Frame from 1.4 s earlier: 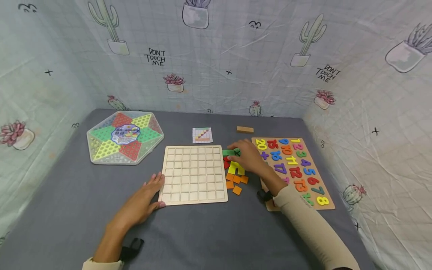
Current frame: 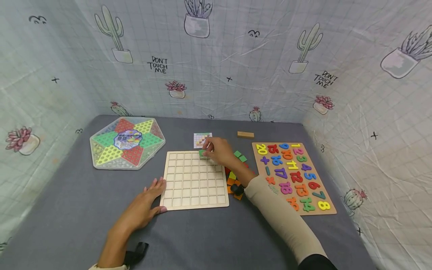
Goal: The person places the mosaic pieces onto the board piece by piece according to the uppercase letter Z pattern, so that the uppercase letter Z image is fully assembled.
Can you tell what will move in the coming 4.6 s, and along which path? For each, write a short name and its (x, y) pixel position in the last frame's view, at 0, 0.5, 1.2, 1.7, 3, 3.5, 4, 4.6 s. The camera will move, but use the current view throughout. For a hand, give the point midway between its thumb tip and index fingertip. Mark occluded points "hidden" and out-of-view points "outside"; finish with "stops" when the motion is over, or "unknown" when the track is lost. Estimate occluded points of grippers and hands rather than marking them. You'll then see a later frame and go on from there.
green square tile: (202, 153) (184, 155) (180, 157) stops
green square tile: (232, 157) (232, 157) (232, 157) hidden (219, 155) (197, 155) (188, 155) (188, 157)
right hand: (201, 153) (184, 154) (181, 154) (212, 151) (217, 154) (197, 154) (188, 154) (188, 156)

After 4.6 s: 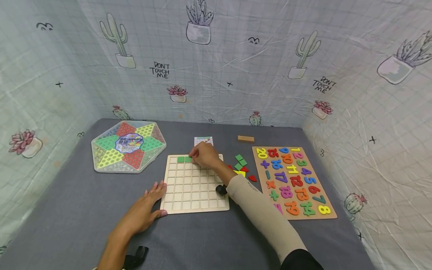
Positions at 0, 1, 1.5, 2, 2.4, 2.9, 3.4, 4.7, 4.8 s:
green square tile: (239, 157) (239, 157) (239, 157) (238, 157) (226, 156) (209, 156) (196, 159) stops
right hand: (189, 159) (221, 155) (236, 157) (235, 157) (223, 156) (205, 155) (197, 158) (221, 159) (226, 160)

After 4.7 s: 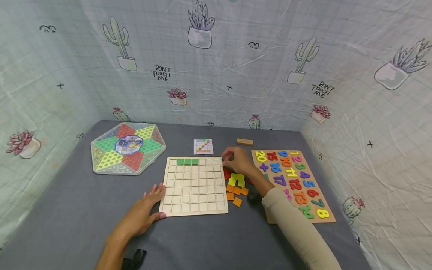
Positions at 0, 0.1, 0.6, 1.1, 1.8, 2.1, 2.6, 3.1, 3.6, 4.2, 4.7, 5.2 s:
green square tile: hidden hidden (235, 170) (230, 162) (206, 161) (202, 161) stops
green square tile: (243, 166) (243, 166) (243, 166) (243, 166) (243, 166) (243, 166) (243, 166) (244, 167) (244, 167) (239, 167) (227, 164) (211, 162)
right hand: (221, 161) (226, 163) (234, 170) (228, 162) (206, 160) (202, 161) (204, 162) (227, 161) (243, 167) (238, 168) (226, 162) (211, 162)

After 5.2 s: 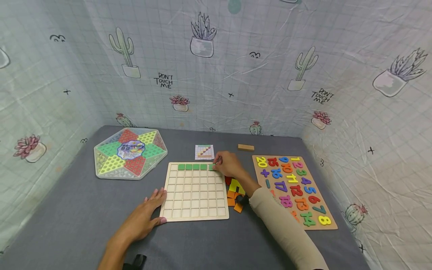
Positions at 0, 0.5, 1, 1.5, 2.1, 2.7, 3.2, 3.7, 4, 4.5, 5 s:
red quarter-circle tile: hidden hidden hidden hidden (229, 176) (217, 171) (211, 174) stops
right hand: (212, 166) (210, 166) (211, 167) (224, 171) (228, 175) (215, 171) (206, 172) (207, 173) (211, 171) (225, 176) (233, 184)

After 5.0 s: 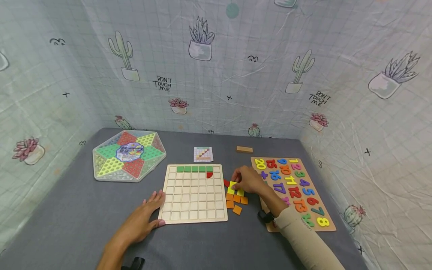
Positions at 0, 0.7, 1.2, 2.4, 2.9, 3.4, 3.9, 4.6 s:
yellow square tile: (233, 184) (220, 180) (206, 175) stops
red quarter-circle tile: (226, 183) (226, 183) (226, 183) (226, 183) (227, 180) (226, 179) (212, 179) (203, 180)
right hand: (231, 186) (219, 178) (206, 175) (218, 177) (225, 182) (224, 180) (209, 181) (199, 180)

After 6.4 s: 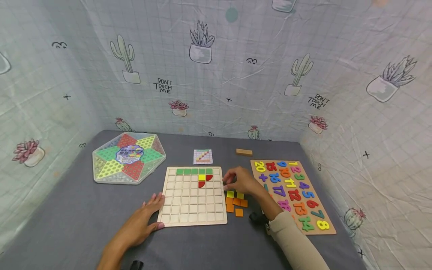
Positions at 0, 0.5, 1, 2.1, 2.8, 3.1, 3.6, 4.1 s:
yellow square tile: (230, 194) (230, 193) (230, 191) (199, 184) (194, 185) stops
right hand: (222, 185) (227, 195) (226, 190) (199, 184) (194, 184) (193, 185) (207, 182) (235, 181)

